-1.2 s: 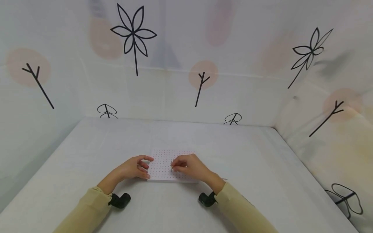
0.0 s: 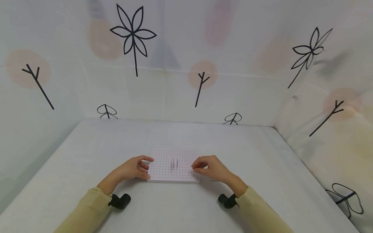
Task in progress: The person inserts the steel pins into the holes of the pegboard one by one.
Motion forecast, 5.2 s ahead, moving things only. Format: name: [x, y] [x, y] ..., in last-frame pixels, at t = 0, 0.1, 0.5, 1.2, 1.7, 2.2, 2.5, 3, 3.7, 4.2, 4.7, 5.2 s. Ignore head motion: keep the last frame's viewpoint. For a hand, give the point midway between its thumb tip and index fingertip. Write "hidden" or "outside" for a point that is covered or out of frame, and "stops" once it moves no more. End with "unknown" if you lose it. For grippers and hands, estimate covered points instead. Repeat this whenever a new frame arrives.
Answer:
thin steel pin: [217, 178] [217, 178] [217, 178] [217, 178] [217, 178] [216, 179] [216, 179] [215, 178] [207, 168] [199, 167] [192, 167] [182, 168]
right hand: [199, 171] [201, 171] [207, 172] [217, 176] [220, 179] [221, 181] [221, 181] [220, 178] [212, 169] [203, 167] [197, 167] [188, 167]

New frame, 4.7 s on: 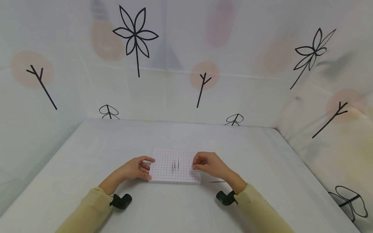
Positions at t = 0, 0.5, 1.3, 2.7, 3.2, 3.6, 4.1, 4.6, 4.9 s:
thin steel pin: [193, 168] [183, 169] [176, 170] stops
right hand: [198, 168] [189, 168] [182, 170] [199, 175] [207, 176] [213, 178] [219, 181] [222, 183] [222, 183]

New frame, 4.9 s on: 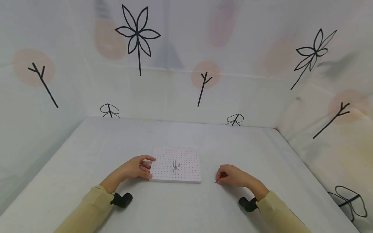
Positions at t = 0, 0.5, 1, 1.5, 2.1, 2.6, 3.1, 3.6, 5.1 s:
thin steel pin: [218, 181] [217, 180] [210, 171] [204, 169] [191, 167] [183, 168] stops
right hand: [223, 182] [222, 181] [218, 174] [210, 169] [198, 166] [189, 167] [186, 168] [187, 168] [201, 174]

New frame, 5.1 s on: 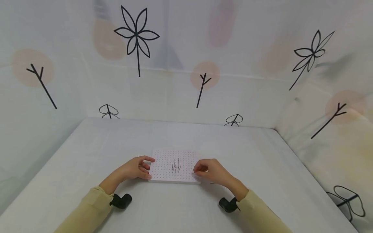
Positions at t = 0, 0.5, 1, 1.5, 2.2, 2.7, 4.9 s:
thin steel pin: [213, 183] [213, 183] [213, 183] [215, 183] [214, 183] [208, 174] [182, 165]
right hand: [200, 174] [210, 176] [216, 182] [219, 184] [219, 182] [214, 175] [189, 163]

